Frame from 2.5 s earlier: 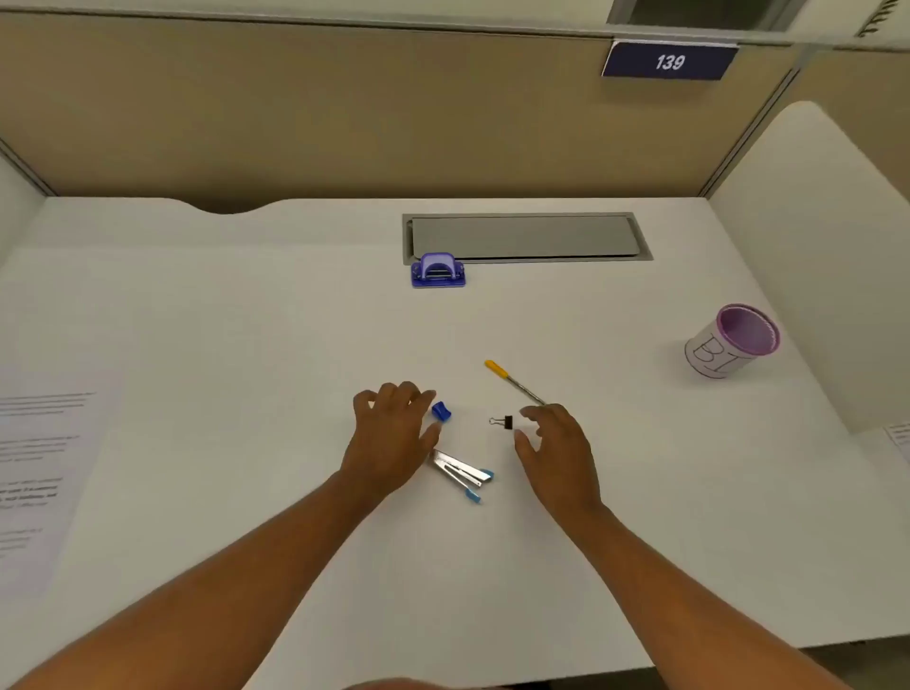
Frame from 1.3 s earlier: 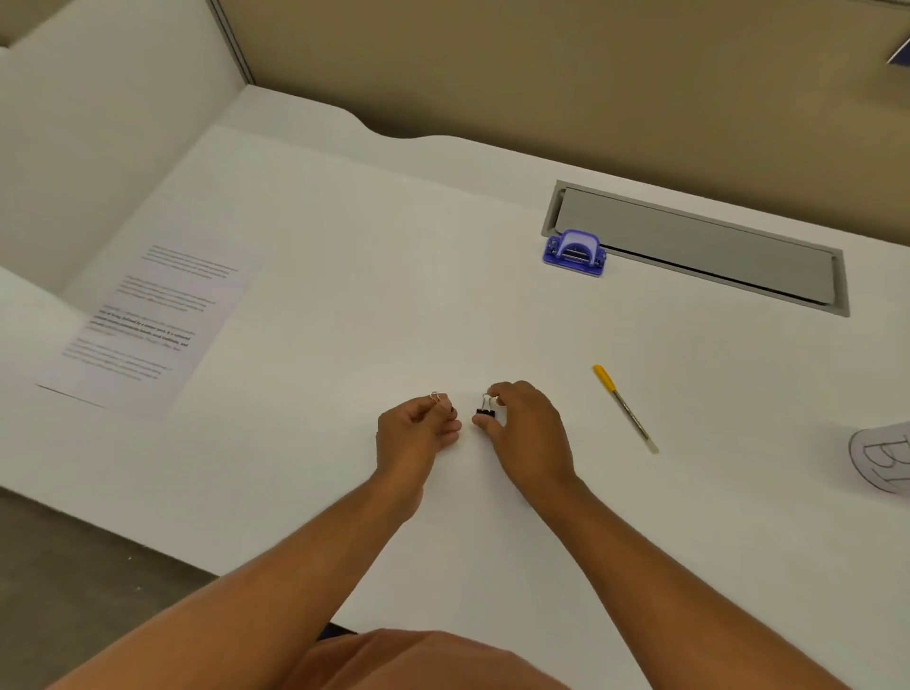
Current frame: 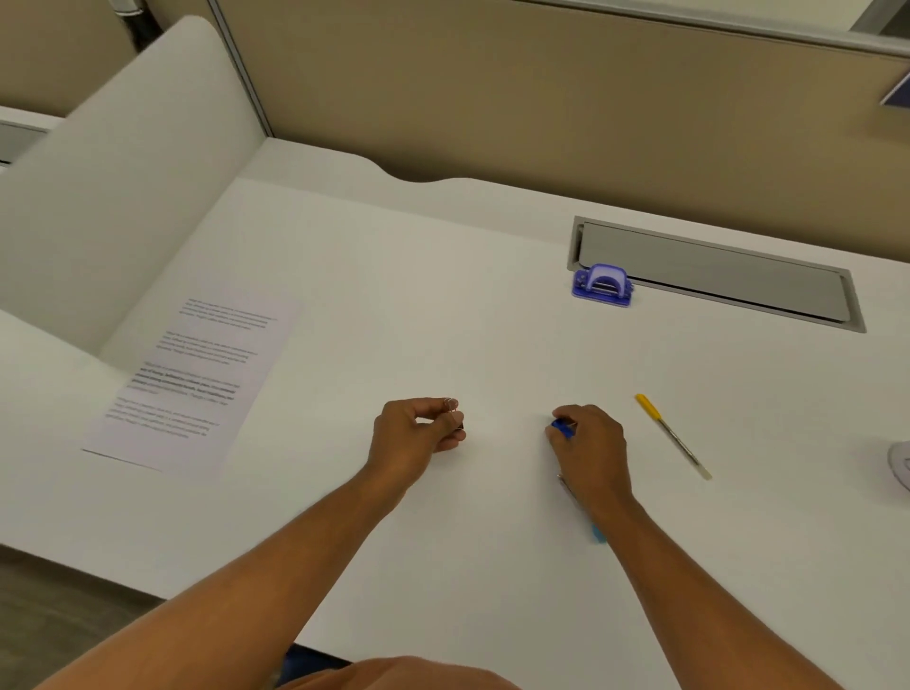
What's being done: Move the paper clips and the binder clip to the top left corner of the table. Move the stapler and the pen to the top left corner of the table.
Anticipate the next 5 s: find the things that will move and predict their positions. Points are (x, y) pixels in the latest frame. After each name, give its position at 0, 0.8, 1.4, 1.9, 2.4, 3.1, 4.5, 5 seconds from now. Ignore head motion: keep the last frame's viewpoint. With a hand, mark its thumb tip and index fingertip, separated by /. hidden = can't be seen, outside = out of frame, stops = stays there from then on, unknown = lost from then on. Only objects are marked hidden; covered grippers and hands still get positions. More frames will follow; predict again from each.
small blue plastic clip: (563, 427) (306, 242) (286, 163) (275, 163) stops
black binder clip: (459, 425) (262, 229) (271, 170) (266, 178) stops
silver and blue stapler: (586, 516) (586, 516) (586, 516) (586, 516) (586, 516) (586, 516) (550, 452) (348, 305)
yellow pen: (673, 435) (673, 435) (673, 435) (673, 435) (673, 435) (673, 435) (643, 427) (436, 312)
left hand: (457, 415)/(454, 408) (256, 223)/(259, 221) (257, 166)/(264, 177) (262, 178)/(258, 183) (267, 212)/(250, 187) (471, 397)/(469, 323) (536, 454)/(529, 448) (346, 318)/(337, 322)
right hand: (557, 430)/(556, 415) (307, 250)/(308, 236) (288, 167)/(287, 159) (280, 171)/(280, 153) (307, 227)/(308, 207) (504, 399)/(533, 343) (656, 445)/(645, 443) (429, 322)/(423, 323)

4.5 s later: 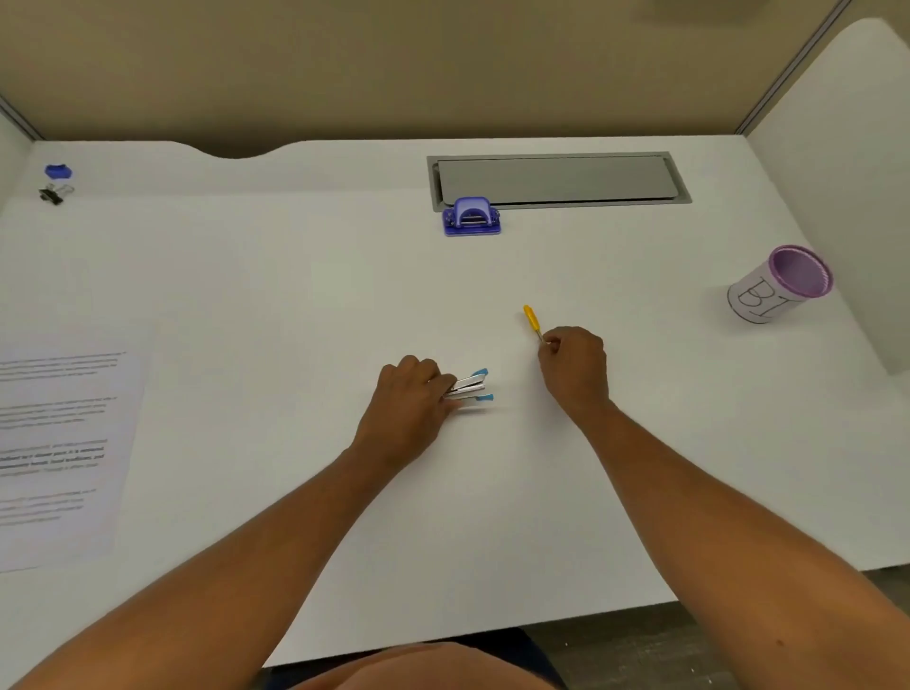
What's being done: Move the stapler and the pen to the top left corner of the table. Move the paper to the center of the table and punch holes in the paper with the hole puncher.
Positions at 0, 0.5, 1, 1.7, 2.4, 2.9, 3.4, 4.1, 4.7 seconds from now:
silver and blue stapler: (464, 388) (200, 308) (34, 227) (90, 172) (94, 175) stops
yellow pen: (542, 339) (317, 290) (153, 236) (150, 197) (140, 192) (125, 187) stops
printed paper sheets: (50, 444) (50, 444) (50, 444) (50, 444) (50, 444) (50, 444) (50, 444) (50, 444) (56, 421)
left hand: (452, 395)/(444, 391) (205, 324)/(196, 332) (42, 245)/(37, 264) (88, 185)/(78, 184) (87, 187)/(76, 189) (50, 243)/(34, 235) (71, 490)/(66, 448) (102, 491)/(75, 442) (98, 494)/(71, 443)
right hand: (554, 349)/(545, 351) (301, 301)/(296, 304) (133, 240)/(111, 239) (128, 178)/(144, 182) (125, 186)/(150, 186) (97, 191)/(111, 208) (103, 363)/(126, 333) (109, 377)/(144, 332) (101, 338)/(106, 326)

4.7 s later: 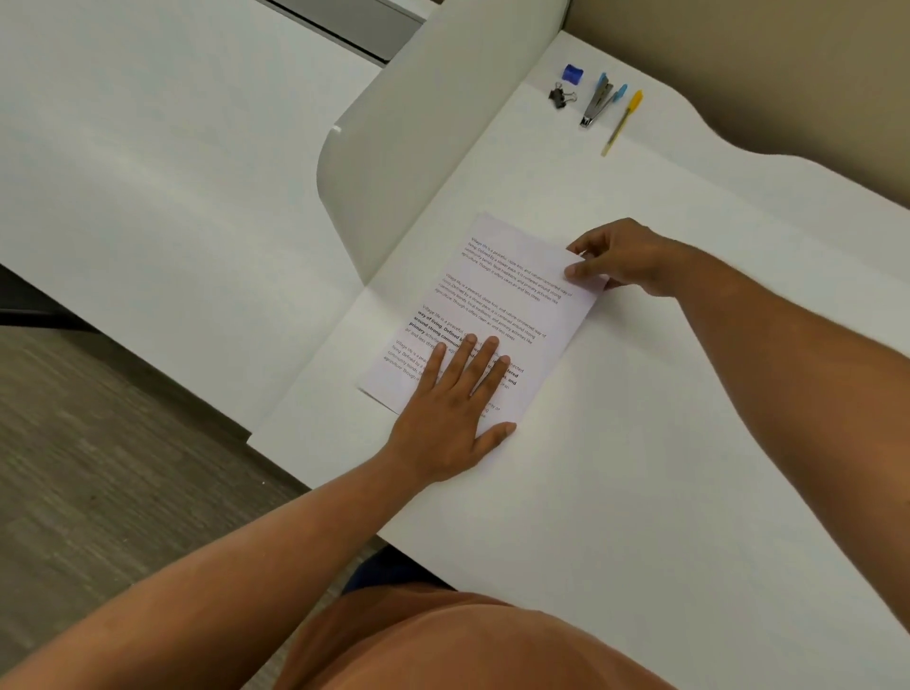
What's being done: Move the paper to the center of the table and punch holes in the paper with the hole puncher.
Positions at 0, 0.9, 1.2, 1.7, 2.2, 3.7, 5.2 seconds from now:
printed paper sheets: (486, 322) (554, 358) (630, 385) (855, 512) outside outside outside
left hand: (511, 421)/(500, 355) (443, 363)/(419, 345) (517, 368)/(516, 352) (744, 446)/(739, 433) outside/(901, 475) outside outside/(906, 447)
right hand: (569, 278)/(567, 265) (668, 383)/(665, 367) (746, 445)/(751, 426) outside outside outside outside

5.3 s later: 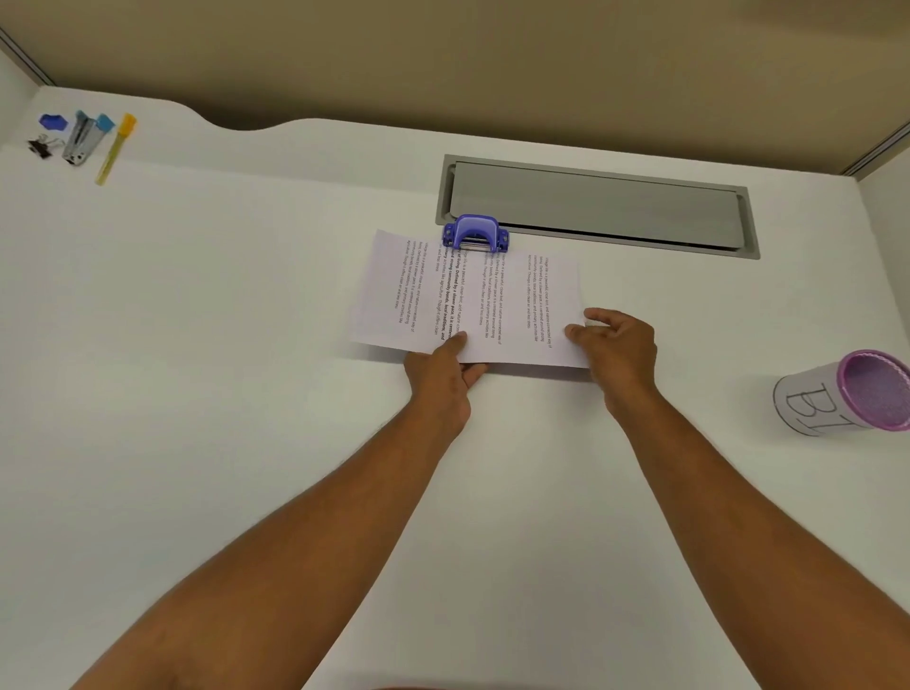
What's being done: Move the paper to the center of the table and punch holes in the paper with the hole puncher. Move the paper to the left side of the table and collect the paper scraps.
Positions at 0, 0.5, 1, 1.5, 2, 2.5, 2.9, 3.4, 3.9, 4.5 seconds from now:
printed paper sheets: (473, 302) (468, 297) (466, 296) (467, 297) (469, 296) (469, 297) (466, 314) (446, 355) (455, 392) (480, 372)
left hand: (469, 340)/(442, 328) (471, 332)/(442, 317) (471, 331)/(442, 317) (470, 330)/(442, 315) (471, 331)/(441, 315) (471, 332)/(443, 315) (463, 349)/(435, 336) (436, 399)/(413, 379) (435, 443)/(413, 404) (346, 386)/(351, 377)
right hand: (569, 325)/(585, 312) (485, 274)/(489, 229) (469, 269)/(474, 219) (478, 262)/(473, 225) (483, 256)/(476, 232) (483, 264)/(474, 225) (483, 265)/(472, 224) (546, 297)/(595, 270) (542, 397)/(537, 382) (582, 377)/(582, 356)

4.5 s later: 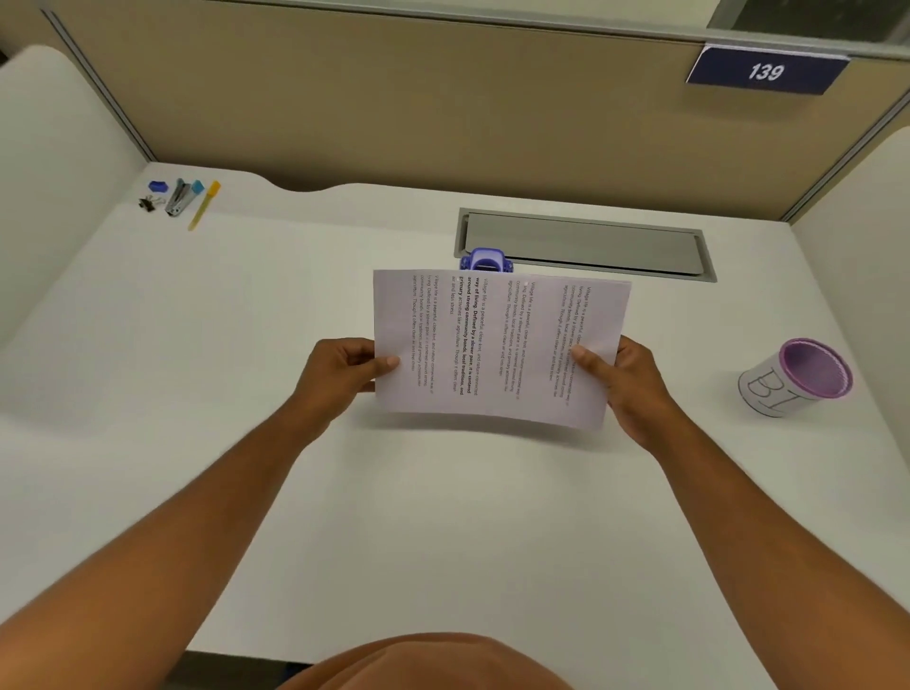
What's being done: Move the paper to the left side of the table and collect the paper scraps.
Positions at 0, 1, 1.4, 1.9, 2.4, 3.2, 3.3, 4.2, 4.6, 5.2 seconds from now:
printed paper sheets: (496, 347) (505, 339) (502, 333) (504, 327) (437, 348) (157, 392) (133, 395) (127, 415) stops
left hand: (393, 359)/(396, 356) (400, 354)/(398, 344) (388, 354)/(391, 341) (388, 345)/(391, 333) (331, 402)/(334, 395) (73, 504)/(79, 502) (55, 506)/(59, 506) (48, 512)/(29, 535) (102, 467)/(78, 432) (115, 475)/(87, 444)
right hand: (574, 347)/(574, 334) (584, 348)/(592, 331) (583, 342)/(596, 319) (589, 336)/(605, 320) (511, 305)/(523, 289) (170, 308)/(169, 293) (141, 310)/(135, 296) (145, 333)/(150, 324) (109, 407)/(115, 370) (104, 409)/(107, 372)

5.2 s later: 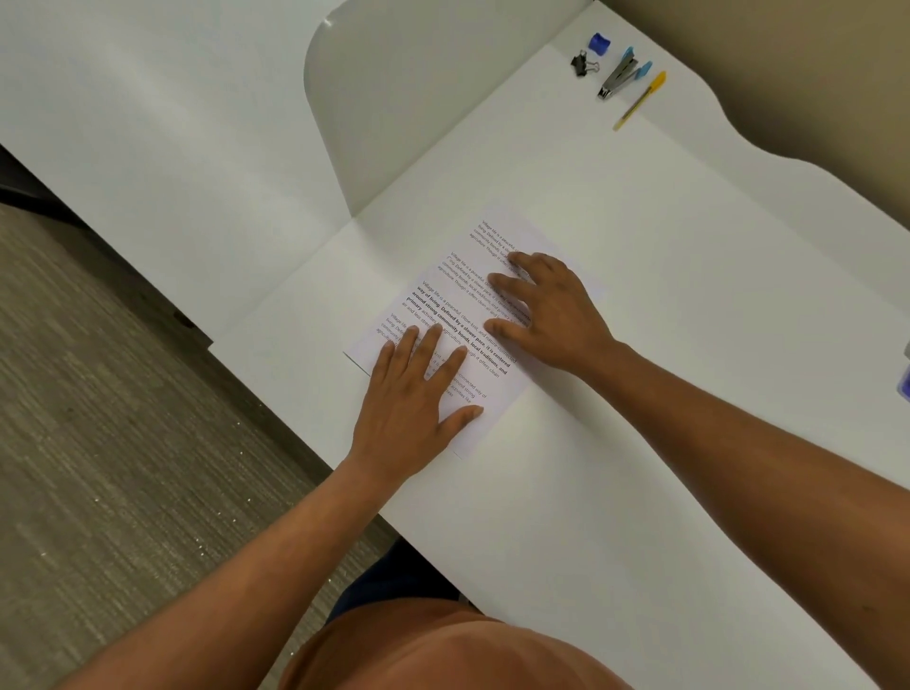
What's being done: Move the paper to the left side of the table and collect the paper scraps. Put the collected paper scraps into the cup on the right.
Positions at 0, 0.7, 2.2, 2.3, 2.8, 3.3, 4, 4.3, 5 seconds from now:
tiny paper scraps: hidden hidden (835, 566) (835, 566) (835, 566) (835, 566) (835, 566) (835, 566) (815, 557)
left hand: (474, 400)/(452, 344) (616, 422)/(609, 344) (836, 604)/(841, 539) (844, 582)/(849, 518) (833, 611)/(843, 547) (851, 632)/(860, 569) (820, 601)/(845, 554) (823, 604)/(841, 553) (815, 478)/(838, 502)
right hand: (489, 323)/(496, 276) (649, 379)/(672, 333) (908, 635)/outside outside (889, 651)/outside (859, 637)/(897, 598) (871, 634)/(906, 608) (859, 594)/(896, 583) (858, 620)/(840, 584)

